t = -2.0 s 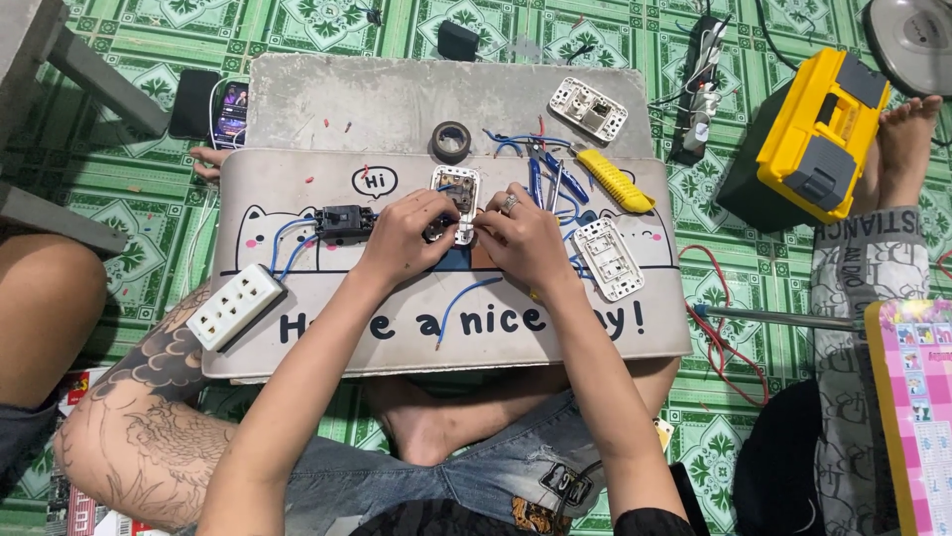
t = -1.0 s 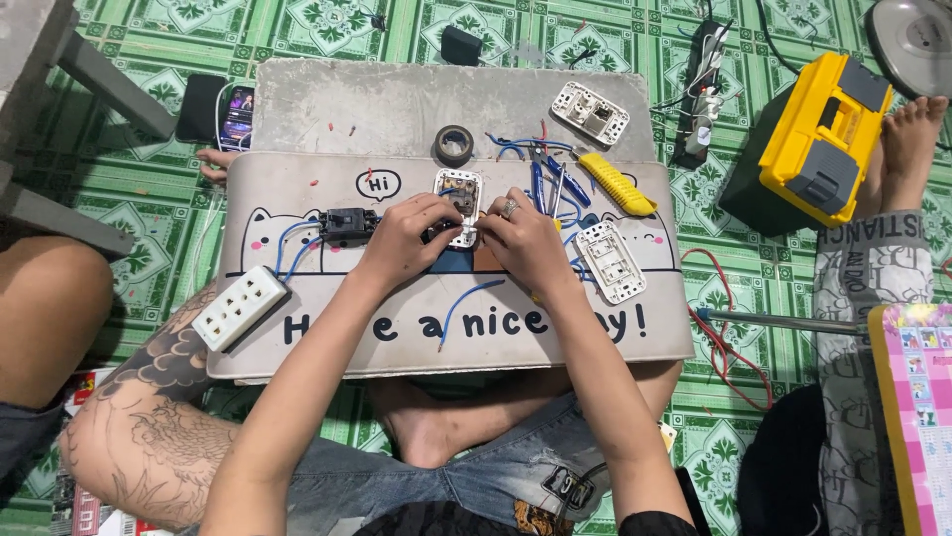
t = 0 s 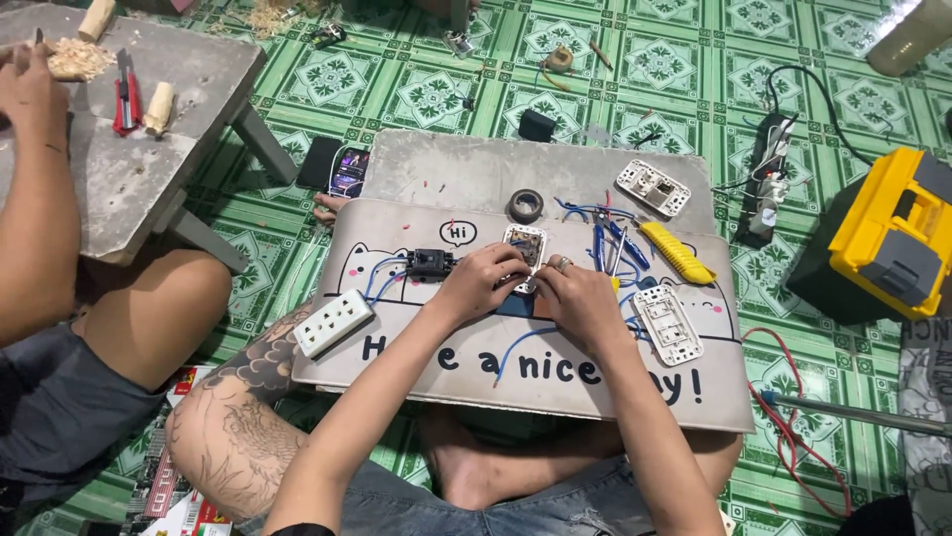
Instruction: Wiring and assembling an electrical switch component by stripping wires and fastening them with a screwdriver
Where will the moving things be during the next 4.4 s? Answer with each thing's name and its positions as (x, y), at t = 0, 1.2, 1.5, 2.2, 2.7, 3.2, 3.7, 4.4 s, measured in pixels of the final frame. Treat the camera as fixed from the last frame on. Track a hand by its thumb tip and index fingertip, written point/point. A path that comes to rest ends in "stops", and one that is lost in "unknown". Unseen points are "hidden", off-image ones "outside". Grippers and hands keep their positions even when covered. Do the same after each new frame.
right hand: (540, 277)/(541, 280) (544, 280)/(542, 280) (547, 282)/(548, 281) (557, 291)/(541, 274) (553, 263)/(582, 232) (563, 258)/(586, 220) (559, 259)/(579, 225) (584, 255)/(582, 225)

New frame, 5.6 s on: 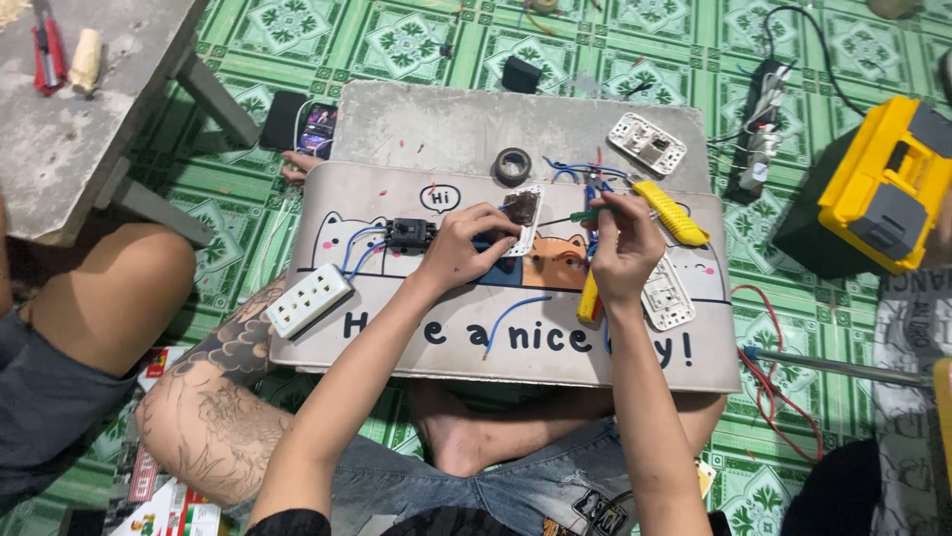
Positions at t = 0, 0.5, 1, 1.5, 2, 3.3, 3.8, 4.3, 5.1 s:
white switch plate with dark mechanism: (519, 219) (537, 221) (542, 235) (532, 244) (533, 245) (531, 243) (528, 240) (525, 235) (541, 214)
green-handled screwdriver: (580, 216) (507, 290) (507, 290) (507, 290) (507, 290) (507, 290) (507, 290) (526, 312) (525, 305)
left hand: (512, 236)/(520, 230) (525, 242)/(530, 237) (525, 241)/(528, 243) (516, 254)/(523, 243) (515, 259)/(521, 252) (506, 246)/(517, 248) (506, 256)/(520, 249) (525, 248)/(522, 234) (538, 247)/(541, 241)
right hand: (603, 209)/(599, 192) (598, 310)/(596, 297) (678, 376)/(679, 363) (576, 304)/(570, 292) (560, 263)/(555, 256) (500, 307)/(484, 291) (514, 331)/(509, 328) (509, 307)/(520, 307) (546, 259)/(549, 240)

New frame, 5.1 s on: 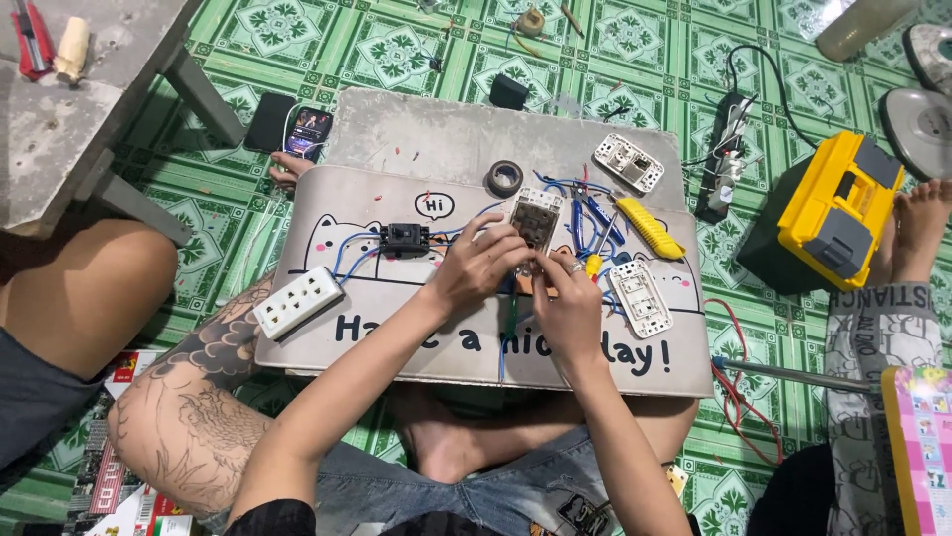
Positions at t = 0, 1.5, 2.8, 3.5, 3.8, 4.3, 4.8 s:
white switch plate with dark mechanism: (533, 225) (516, 224) (493, 308) (479, 296) stops
left hand: (530, 255)/(533, 250) (521, 248)/(511, 244) (491, 324)/(489, 315) (485, 319)/(478, 303) (483, 321)/(476, 306) (480, 320)/(481, 310) (474, 319)/(479, 310)
right hand: (535, 268)/(538, 250) (525, 265)/(524, 243) (528, 343)/(526, 336) (499, 313)/(493, 297) (495, 322)/(486, 302) (499, 333)/(484, 300) (530, 309)/(511, 299)

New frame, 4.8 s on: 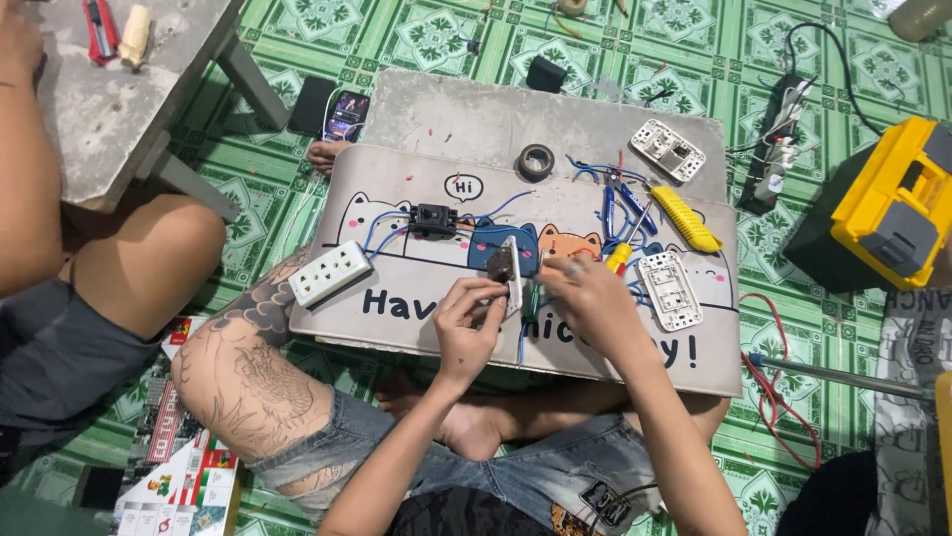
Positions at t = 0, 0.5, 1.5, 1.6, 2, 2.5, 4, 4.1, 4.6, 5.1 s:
white switch plate with dark mechanism: (507, 274) (521, 280) (530, 286) (530, 289) (527, 293) (526, 296) (524, 297) (524, 298) (530, 285) (530, 286)
green-handled screwdriver: (534, 304) (580, 224) (539, 232) (534, 237) (511, 241) (518, 239) (527, 244) (532, 246) (544, 250) (546, 255)
left hand: (500, 295)/(505, 286) (502, 297)/(504, 294) (524, 287)/(513, 279) stops
right hand: (557, 289)/(538, 278) (600, 236)/(571, 221) (575, 280)/(582, 256) (573, 284)/(579, 260) (558, 283)/(563, 255) (557, 283)/(574, 240) (557, 289)/(593, 228) (563, 290)/(608, 225) (584, 278)/(607, 238) (592, 274)/(608, 244)

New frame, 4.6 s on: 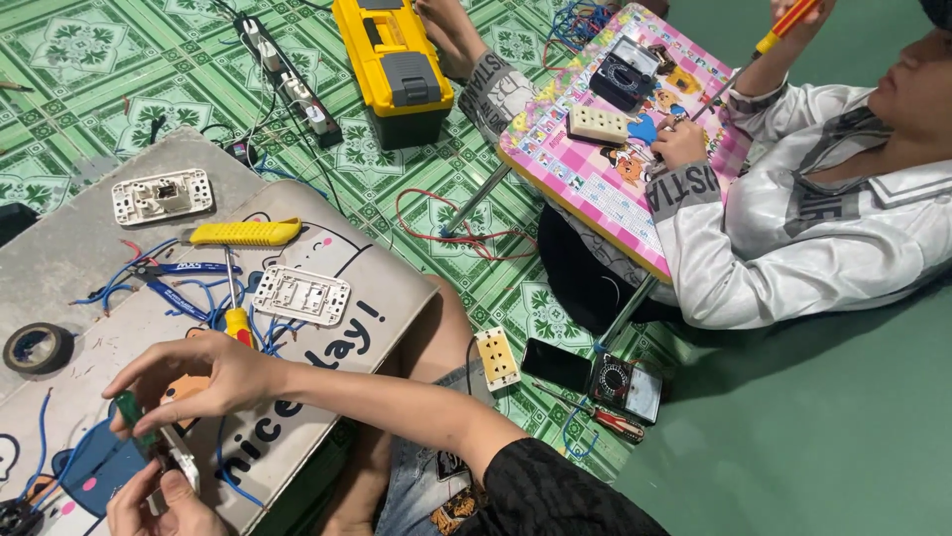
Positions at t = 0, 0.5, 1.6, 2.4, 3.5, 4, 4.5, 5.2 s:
white switch plate with dark mechanism: (174, 451) (175, 451) (178, 445) (147, 463) (147, 466) (143, 468) (147, 468) (138, 472)
green-handled screwdriver: (135, 418) (141, 421) (148, 418) (171, 421) (175, 415) (168, 421) (168, 427) (151, 431)
left hand: (166, 462)/(152, 464) (167, 461)/(157, 462) (178, 459)/(164, 464) (172, 476)/(143, 466) (163, 480)/(151, 472) (162, 486)/(144, 474) (168, 482)/(147, 474) (150, 490)/(137, 478)
right hand: (148, 434)/(105, 392) (150, 423)/(109, 398) (150, 406)/(106, 395) (171, 410)/(153, 385) (168, 404)/(166, 375) (178, 397)/(158, 378) (186, 408)/(161, 391) (175, 409)/(150, 398)

